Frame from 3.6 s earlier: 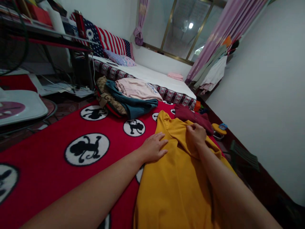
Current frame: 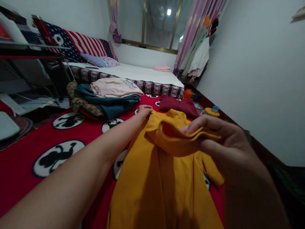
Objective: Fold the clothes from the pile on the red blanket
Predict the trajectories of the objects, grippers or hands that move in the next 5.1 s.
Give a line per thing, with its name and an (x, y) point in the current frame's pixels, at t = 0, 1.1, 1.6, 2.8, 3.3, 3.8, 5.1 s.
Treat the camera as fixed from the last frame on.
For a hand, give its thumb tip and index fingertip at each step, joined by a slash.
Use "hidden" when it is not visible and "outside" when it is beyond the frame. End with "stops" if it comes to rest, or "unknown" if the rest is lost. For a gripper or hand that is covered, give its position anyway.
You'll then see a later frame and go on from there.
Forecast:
mustard yellow top: (164, 169) (163, 164) (165, 160) (167, 165) (157, 173) (159, 173) (152, 161)
right hand: (192, 137)/(182, 134) (160, 136)/(158, 136) (156, 122)/(155, 118) (243, 134)/(243, 134) (178, 141)/(172, 139) (198, 192)/(198, 177) (179, 135)/(179, 132)

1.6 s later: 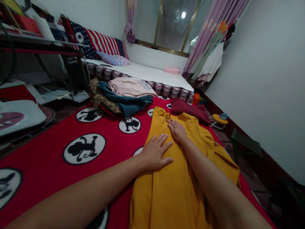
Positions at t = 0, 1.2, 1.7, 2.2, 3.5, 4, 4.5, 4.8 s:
mustard yellow top: (175, 162) (179, 168) (175, 174) (172, 174) (166, 162) (165, 154) (165, 151) (166, 154)
right hand: (169, 125)/(167, 120) (261, 146)/(262, 146) (198, 146)/(192, 144) (213, 199)/(211, 183) (195, 140)/(193, 136) (192, 117)/(195, 116) unknown

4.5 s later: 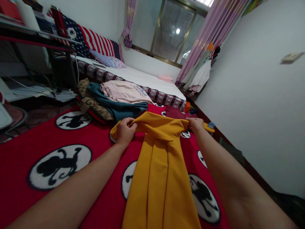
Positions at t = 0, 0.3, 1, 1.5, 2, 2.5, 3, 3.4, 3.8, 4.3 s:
mustard yellow top: (160, 164) (160, 167) (159, 180) (157, 193) (156, 195) (158, 183) (155, 208) (156, 191) stops
left hand: (135, 123)/(136, 122) (133, 123)/(134, 120) (151, 140)/(149, 141) (148, 143)/(147, 142) (140, 138)/(140, 137) (146, 152)/(142, 147) (158, 153)/(156, 151) (163, 158)/(164, 160) (173, 168)/(177, 159) (175, 174)/(174, 173)

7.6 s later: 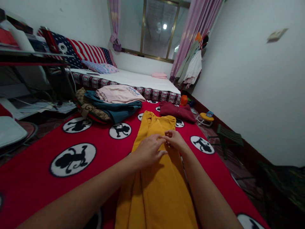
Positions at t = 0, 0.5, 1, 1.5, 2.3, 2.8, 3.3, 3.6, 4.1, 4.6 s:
mustard yellow top: (157, 167) (155, 169) (156, 174) (161, 159) (156, 147) (156, 145) (154, 145) (153, 144) (169, 103) (162, 135)
left hand: (165, 154)/(165, 144) (156, 154)/(159, 140) (122, 189)/(143, 183) (142, 152)/(144, 157) (141, 159)/(142, 151) (143, 130)/(144, 121) (153, 124)/(151, 119) (144, 124)/(137, 117) (159, 100)/(155, 86) (176, 165)/(178, 154)
right hand: (162, 136)/(164, 135) (169, 144)/(165, 138) (177, 197)/(165, 179) (174, 158)/(168, 154) (173, 152)/(171, 146) (169, 132)/(171, 123) (160, 126)/(165, 122) (166, 127)/(176, 122) (184, 100)/(188, 95) (189, 133)/(191, 132)

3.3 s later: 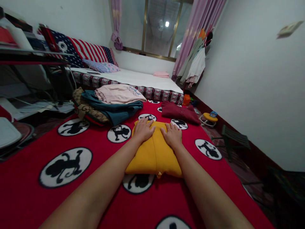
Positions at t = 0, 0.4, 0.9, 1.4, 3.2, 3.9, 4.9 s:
mustard yellow top: (155, 149) (155, 148) (173, 104) (164, 138) (186, 108) (182, 107) (183, 109)
left hand: (154, 126)/(153, 120) (145, 126)/(138, 118) (161, 101)/(157, 84) (180, 173)/(182, 160) (142, 128)/(144, 129) stops
right hand: (162, 128)/(167, 123) (169, 129)/(179, 124) (189, 100)/(194, 94) (194, 136)/(196, 135) (172, 113)/(175, 106) (183, 99)/(185, 101) (153, 138)/(156, 130)

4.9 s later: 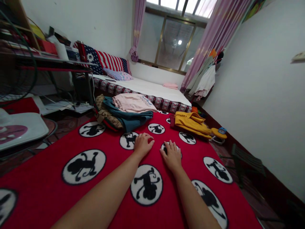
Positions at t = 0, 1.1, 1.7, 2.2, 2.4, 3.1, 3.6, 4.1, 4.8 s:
pale pink printed sweatshirt: (134, 102) (134, 102) (134, 102) (138, 102) (137, 103) (152, 123) (135, 158) (132, 156) (167, 158)
left hand: (153, 140)/(153, 140) (154, 143)/(155, 139) (152, 144)/(153, 142) (139, 106)/(134, 99) (137, 108)/(127, 100) (171, 171)/(170, 166) (131, 136)/(133, 127) (130, 143)/(130, 139) (149, 158)/(152, 151)
right hand: (161, 149)/(165, 142) (162, 149)/(165, 142) (162, 149)/(164, 142) (163, 149)/(164, 143) (163, 149)/(164, 143) (191, 139)/(182, 136) (146, 156)/(152, 133) (126, 182)/(127, 160) (203, 133)/(204, 130)

